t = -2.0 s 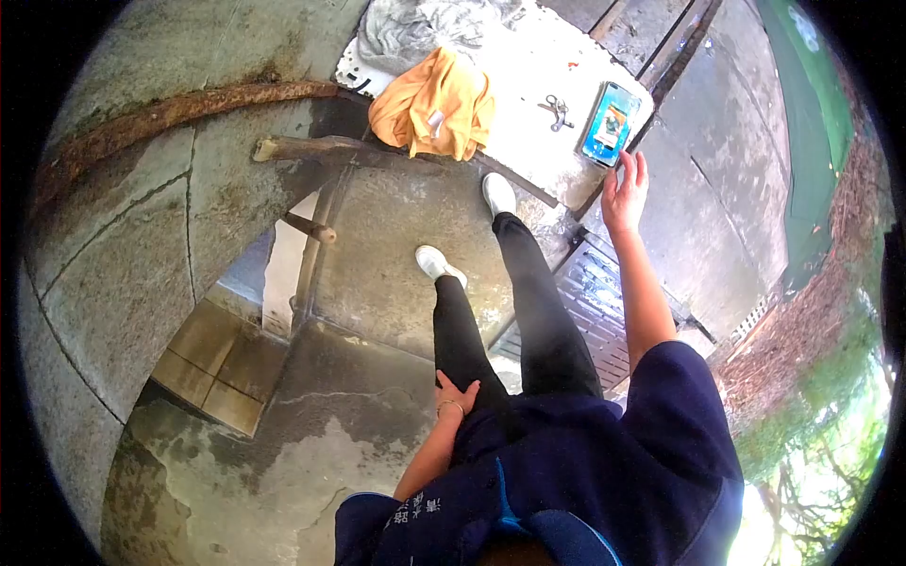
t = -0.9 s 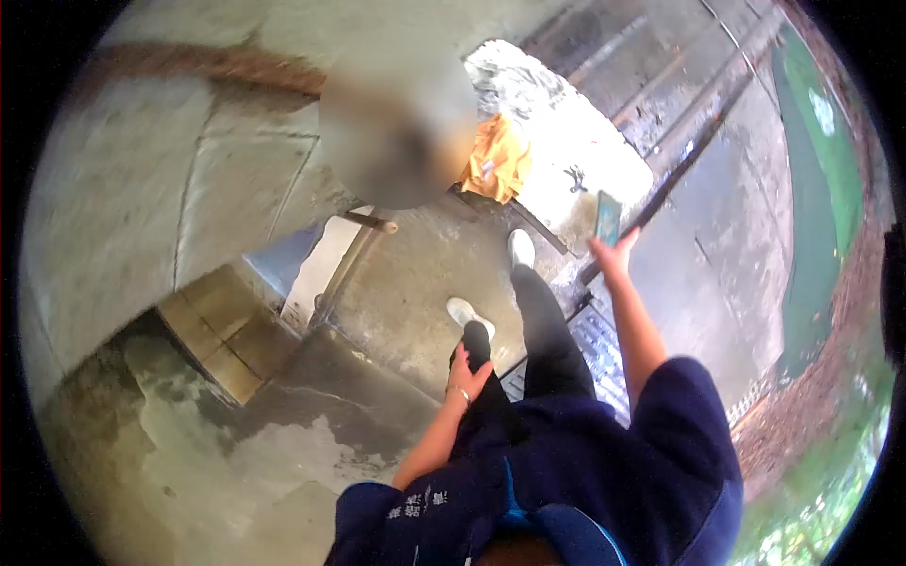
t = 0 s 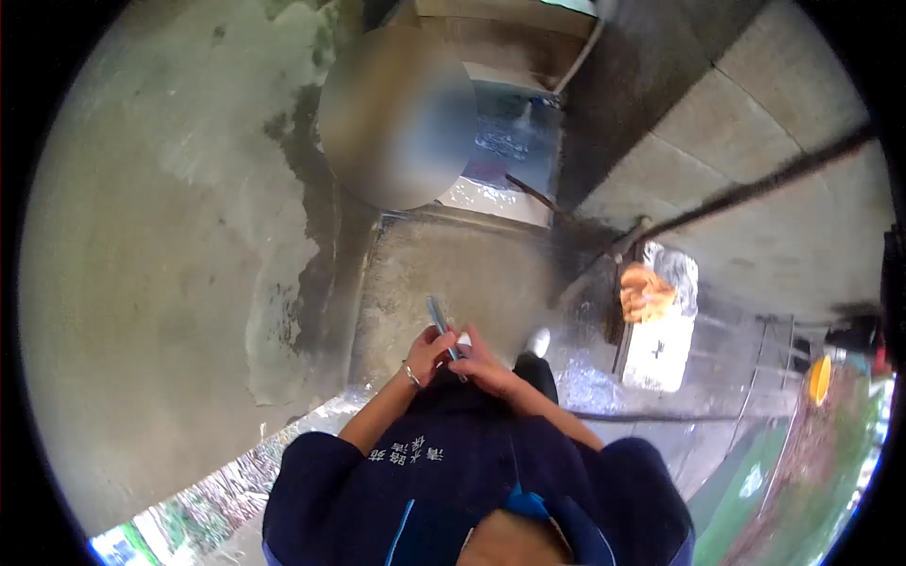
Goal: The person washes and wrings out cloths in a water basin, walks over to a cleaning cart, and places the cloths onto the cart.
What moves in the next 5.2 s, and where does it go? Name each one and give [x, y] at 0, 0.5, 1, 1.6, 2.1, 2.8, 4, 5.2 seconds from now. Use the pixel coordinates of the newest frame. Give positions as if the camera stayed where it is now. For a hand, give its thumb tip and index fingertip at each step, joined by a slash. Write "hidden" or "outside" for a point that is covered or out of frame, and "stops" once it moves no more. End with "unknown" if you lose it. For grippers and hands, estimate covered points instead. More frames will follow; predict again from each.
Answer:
smartphone in a blue case: [447, 337] [392, 354] hidden hidden hidden hidden [347, 153] [380, 240]
bunch of keys: [658, 350] [658, 350] [658, 350] hidden hidden [553, 362] [510, 242] [531, 270]
left hand: [450, 337]/[451, 329] [409, 369]/[404, 361] [424, 393]/[438, 387] [434, 415]/[433, 402] [430, 368]/[429, 357] [396, 398]/[402, 390] [299, 167]/[363, 145] [336, 235]/[407, 214]
right hand: [456, 367]/[467, 331] [516, 337]/[517, 320] [605, 389]/[608, 387] [652, 355]/[660, 337] [631, 360]/[631, 363] [560, 355]/[567, 352] [510, 232]/[507, 232] [528, 259]/[525, 258]

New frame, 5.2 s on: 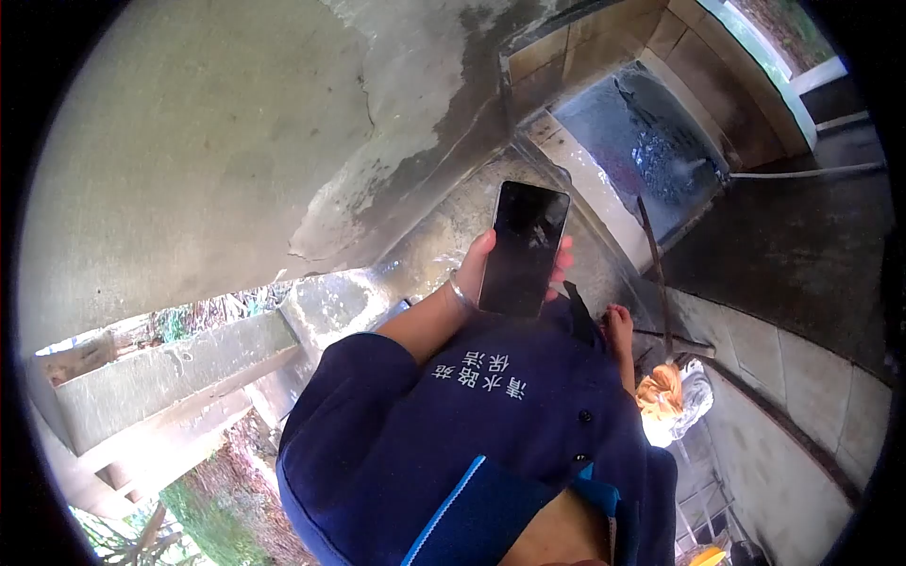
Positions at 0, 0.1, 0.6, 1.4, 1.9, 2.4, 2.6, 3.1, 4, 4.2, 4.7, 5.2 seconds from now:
smartphone in a blue case: [524, 249] [524, 247] [478, 227] hidden hidden hidden hidden hidden [491, 162] [478, 168] hidden hidden
bunch of keys: [604, 320] [606, 320] [613, 315] [608, 248] [699, 198] [731, 176] [717, 189] [692, 175] hidden hidden hidden [687, 183]
left hand: [491, 226]/[563, 242] [495, 216]/[564, 239] [493, 232]/[484, 212] [475, 249]/[490, 244] [487, 196]/[515, 194] [500, 172]/[515, 171] [531, 180]/[544, 177] [470, 179]/[462, 177] [466, 160]/[503, 161] [450, 163]/[485, 160] [479, 190]/[495, 173] [547, 198]/[543, 196]
right hand: [610, 309]/[608, 306] [610, 309]/[609, 307] [624, 314]/[619, 304] [618, 248]/[617, 243] [714, 196]/[702, 190] [728, 170]/[724, 165] [727, 188]/[723, 183] [708, 174]/[703, 178] [563, 159]/[556, 156] [564, 160]/[556, 156] [634, 130]/[624, 132] [696, 176]/[691, 175]

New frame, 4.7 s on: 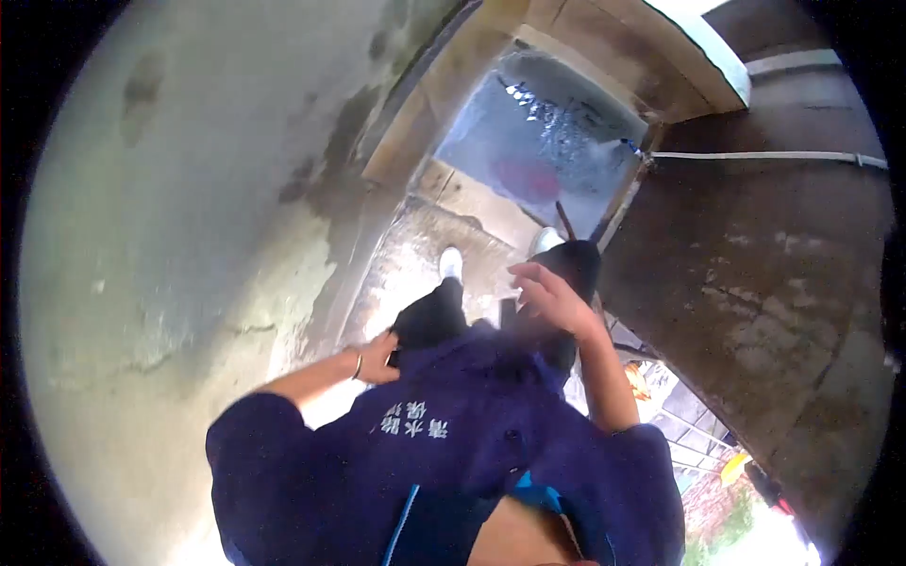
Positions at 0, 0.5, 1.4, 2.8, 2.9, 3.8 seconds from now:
left hand: [396, 373]/[402, 336] [461, 288]/[457, 281] [474, 276]/[469, 269] [482, 273]/[481, 265] [479, 276]/[478, 268] [403, 293]/[399, 286]
right hand: [526, 283]/[515, 275] [614, 193]/[608, 191] [644, 154]/[647, 152] [646, 152]/[649, 153] [644, 152]/[650, 155] [527, 413]/[522, 412]

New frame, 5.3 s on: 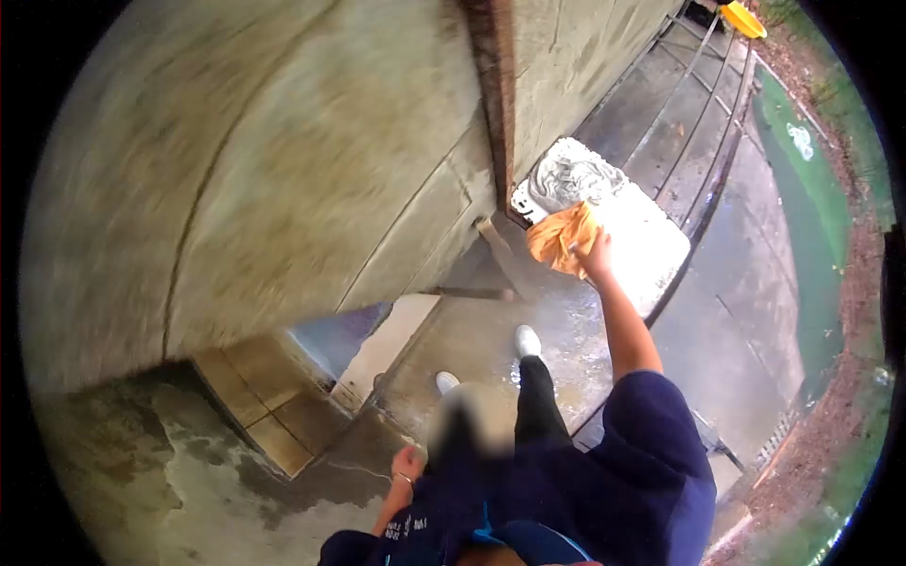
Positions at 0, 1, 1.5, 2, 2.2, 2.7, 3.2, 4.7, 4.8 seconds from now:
orange cloth: [562, 238] [425, 406] [343, 358] [329, 328] [325, 318] [325, 318] [325, 318] [320, 288] [317, 293]
light gray cloth: [575, 178] [575, 178] [575, 178] [575, 178] [575, 178] [571, 197] [496, 321] [307, 343] [307, 343]
left hand: [419, 457]/[414, 448] [375, 418]/[397, 409] [264, 427]/[256, 417] [370, 461]/[374, 459] [383, 453]/[375, 447] [394, 473]/[376, 462] [374, 451]/[365, 441] [358, 358]/[345, 362] [358, 357]/[346, 361]
right hand: [575, 246]/[599, 226] [391, 435]/[394, 416] [290, 382]/[285, 370] [535, 276]/[543, 263] [574, 240]/[580, 218] [566, 245]/[572, 239] [453, 344]/[470, 338] [341, 294]/[340, 292] [335, 317]/[337, 309]

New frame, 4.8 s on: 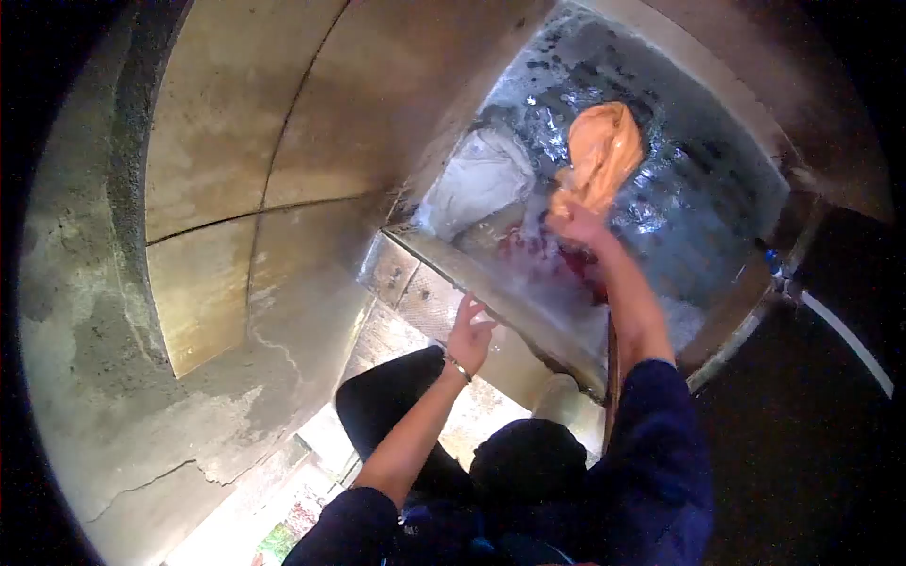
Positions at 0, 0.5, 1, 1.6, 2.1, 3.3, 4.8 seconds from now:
orange cloth: [599, 158] [646, 248] [577, 261] [616, 254] [521, 261] [549, 284] [532, 293]
left hand: [483, 329]/[468, 293] [498, 273]/[481, 249] [563, 249]/[579, 249] [480, 258]/[468, 251] [524, 242]/[545, 236] [542, 236]/[553, 239] [533, 242]/[562, 247]
right hand: [554, 219]/[568, 208] [699, 273]/[710, 270] [503, 332]/[517, 319] [698, 297]/[707, 305] [491, 320]/[496, 296] [525, 347]/[538, 326] [488, 361]/[492, 347]

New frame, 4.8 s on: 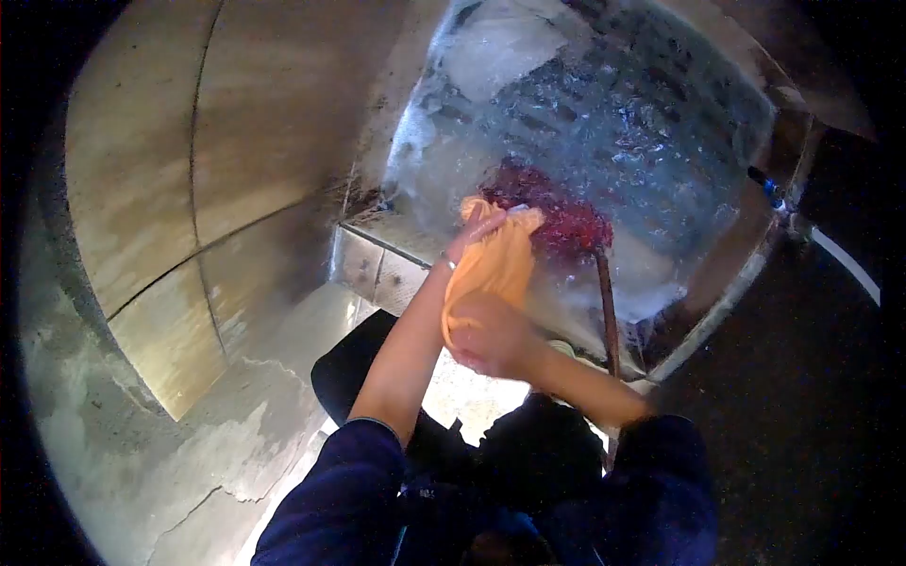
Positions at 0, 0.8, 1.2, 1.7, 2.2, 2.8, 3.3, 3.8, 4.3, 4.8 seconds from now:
orange cloth: [494, 266] [632, 179] [601, 190] [496, 295] [539, 269] [540, 253] [500, 226] [503, 266] [525, 324] [501, 253]
left hand: [486, 209]/[522, 207] [463, 251]/[446, 230] [517, 260]/[506, 250] [491, 222]/[508, 215] [462, 273]/[527, 238] [546, 325]/[537, 249] [516, 271]/[481, 229] [449, 280]/[500, 257] [525, 381]/[539, 303] [524, 284]/[495, 258]
right hand: [456, 350]/[453, 337] [698, 215]/[705, 228] [574, 251]/[578, 243] [504, 384]/[502, 372] [547, 219]/[518, 200] [533, 197]/[523, 192] [486, 207]/[503, 189] [609, 203]/[564, 171] [555, 239]/[550, 244] [482, 204]/[492, 217]

